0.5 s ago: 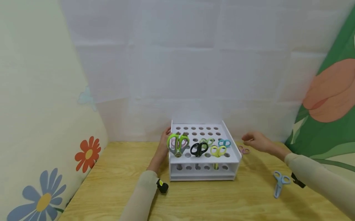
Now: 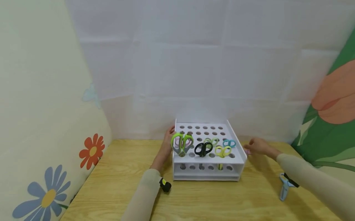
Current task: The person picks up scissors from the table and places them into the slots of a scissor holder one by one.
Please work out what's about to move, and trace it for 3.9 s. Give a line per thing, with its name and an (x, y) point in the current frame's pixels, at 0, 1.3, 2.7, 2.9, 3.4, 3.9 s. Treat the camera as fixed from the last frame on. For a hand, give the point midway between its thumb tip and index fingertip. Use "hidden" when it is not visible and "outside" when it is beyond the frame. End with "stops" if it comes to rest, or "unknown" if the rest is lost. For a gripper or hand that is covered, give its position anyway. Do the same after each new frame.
pink scissors: (247, 152) (247, 158) (254, 161) (256, 159) (261, 152) (254, 135)
right hand: (241, 149) (240, 152) (248, 152) (249, 150) (252, 142) (248, 128)

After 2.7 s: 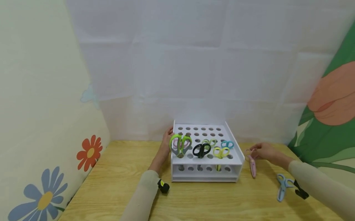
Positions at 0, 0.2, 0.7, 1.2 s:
pink scissors: (252, 161) (254, 159) (259, 153) (252, 136)
right hand: (246, 153) (247, 150) (250, 143) (246, 129)

